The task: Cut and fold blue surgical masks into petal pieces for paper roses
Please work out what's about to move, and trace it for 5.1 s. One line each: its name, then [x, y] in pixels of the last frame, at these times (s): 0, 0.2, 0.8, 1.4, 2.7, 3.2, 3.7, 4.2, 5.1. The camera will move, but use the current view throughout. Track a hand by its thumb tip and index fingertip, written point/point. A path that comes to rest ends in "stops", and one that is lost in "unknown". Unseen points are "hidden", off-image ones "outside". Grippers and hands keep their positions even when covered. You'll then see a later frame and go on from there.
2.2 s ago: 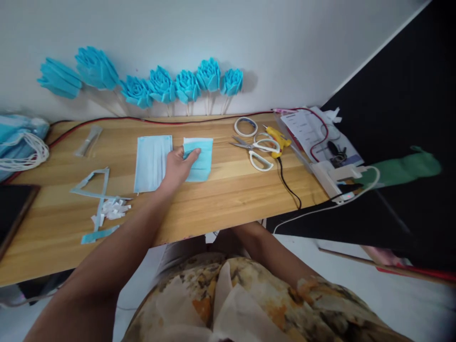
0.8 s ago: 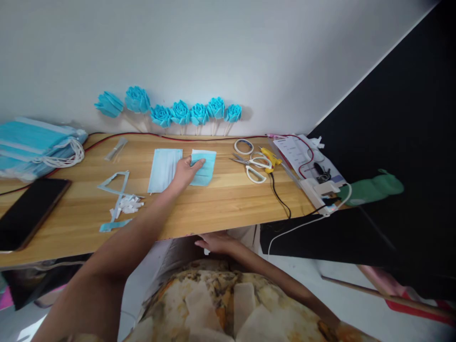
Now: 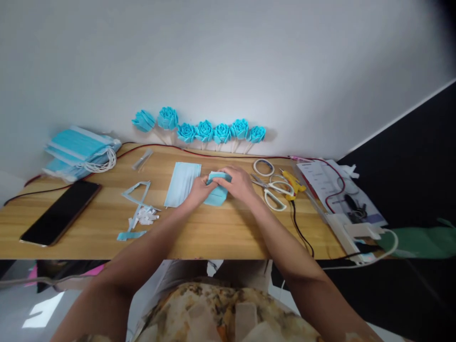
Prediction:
folded blue mask piece: [217, 189] [219, 187] [225, 183] [219, 189] [217, 187] [227, 186] [225, 185] [223, 186] [211, 179]
left hand: [226, 180]/[215, 186] [228, 182]/[220, 188] [229, 189]/[222, 190] [227, 182]/[221, 183] [222, 177]/[216, 183] [229, 190]/[218, 195] [227, 180]/[224, 182] [230, 183]/[224, 184] [215, 169]/[211, 173]
right hand: [214, 177]/[216, 175] [223, 172]/[224, 178] [233, 168]/[232, 174] [222, 175]/[222, 178] [223, 175]/[221, 178] [235, 165]/[234, 172] [231, 168]/[230, 174] [222, 174]/[220, 169] [218, 178]/[217, 187]

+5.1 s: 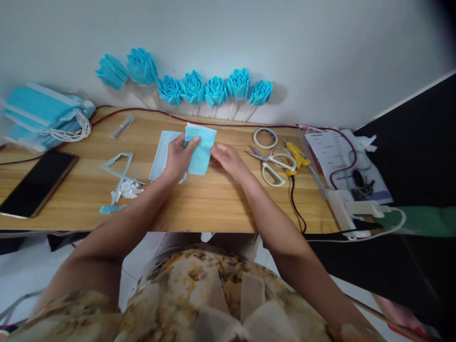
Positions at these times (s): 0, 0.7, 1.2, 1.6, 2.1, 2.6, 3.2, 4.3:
folded blue mask piece: [199, 149] [212, 160] [220, 153] [223, 158] [224, 164] [222, 162] [222, 163] [212, 166]
left hand: [203, 136]/[200, 143] [220, 157]/[212, 160] [221, 162]/[211, 166] [224, 177]/[210, 179] [228, 181]/[214, 182] [231, 180]/[216, 178] [232, 180]/[212, 179] [139, 98]/[141, 98]
right hand: [206, 148]/[207, 159] [217, 138]/[221, 148] [232, 129]/[231, 140] [228, 132]/[229, 143] [224, 139]/[224, 146] [222, 140]/[223, 146] [220, 140]/[222, 148] [214, 147]/[216, 152]

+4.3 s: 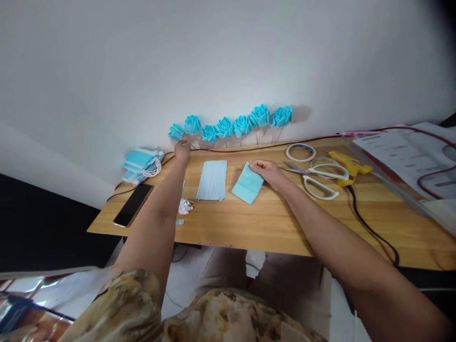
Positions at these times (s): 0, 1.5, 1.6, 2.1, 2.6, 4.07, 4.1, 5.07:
folded blue mask piece: [248, 183] [246, 183] [246, 185] [241, 174] [249, 178] [244, 179] [243, 179] [227, 172]
left hand: [190, 144]/[191, 144] [178, 146]/[180, 139] [189, 147]/[190, 142] [246, 175]/[242, 175] [247, 186]/[240, 191] [236, 172]/[236, 175] [232, 169]/[233, 170] [221, 164]/[225, 168]
right hand: [247, 166]/[250, 172] [245, 167]/[248, 172] [243, 168]/[247, 172] [239, 153]/[245, 160] [251, 157]/[254, 165] [250, 160]/[252, 167] [250, 159]/[252, 167] [228, 183]/[232, 183]

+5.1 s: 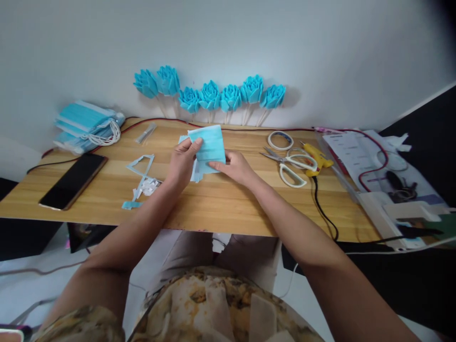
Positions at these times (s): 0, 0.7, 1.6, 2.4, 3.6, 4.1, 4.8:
folded blue mask piece: [208, 149] [205, 153] [220, 163] stops
blue mask rose on stick: [190, 99] [190, 99] [190, 99] [190, 94] [194, 91] stops
right hand: [208, 163]/[212, 163] [203, 167]/[209, 169] [228, 148]/[231, 157] stops

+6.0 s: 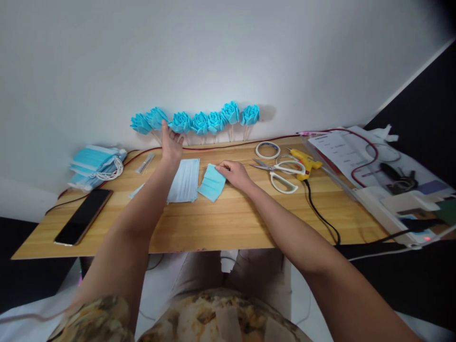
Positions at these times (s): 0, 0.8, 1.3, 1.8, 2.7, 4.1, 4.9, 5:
left hand: [164, 123]/[175, 123] [186, 136]/[186, 137] [179, 130]/[181, 130] [180, 133]/[182, 132] [182, 134]/[183, 134] [171, 128]/[171, 119] [199, 161]/[202, 153] [205, 166]/[206, 160]

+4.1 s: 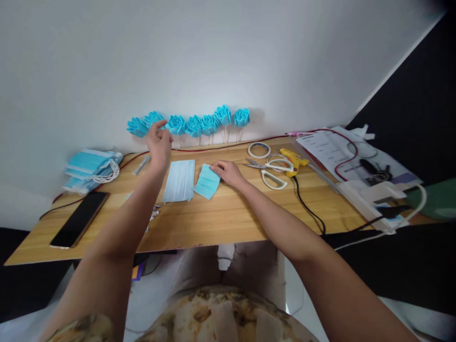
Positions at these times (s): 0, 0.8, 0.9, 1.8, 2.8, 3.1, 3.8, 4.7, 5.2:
folded blue mask piece: [207, 181] [201, 182] [202, 183] [209, 182] [197, 171] [193, 168] [192, 171] [202, 183] [197, 177]
left hand: [166, 131]/[166, 122] [194, 161]/[197, 153] [200, 166]/[201, 160] [213, 181]/[210, 184] [192, 162]/[196, 164] [184, 157]/[190, 161] [183, 157]/[187, 166] [206, 170]/[200, 176] [203, 168]/[201, 173]
right hand: [210, 167]/[215, 173] [206, 166]/[210, 172] [205, 166]/[210, 172] [210, 160]/[217, 169] [199, 174]/[203, 178] [198, 182]/[210, 183] [193, 188]/[211, 188] [203, 167]/[210, 173] [210, 158]/[208, 166]

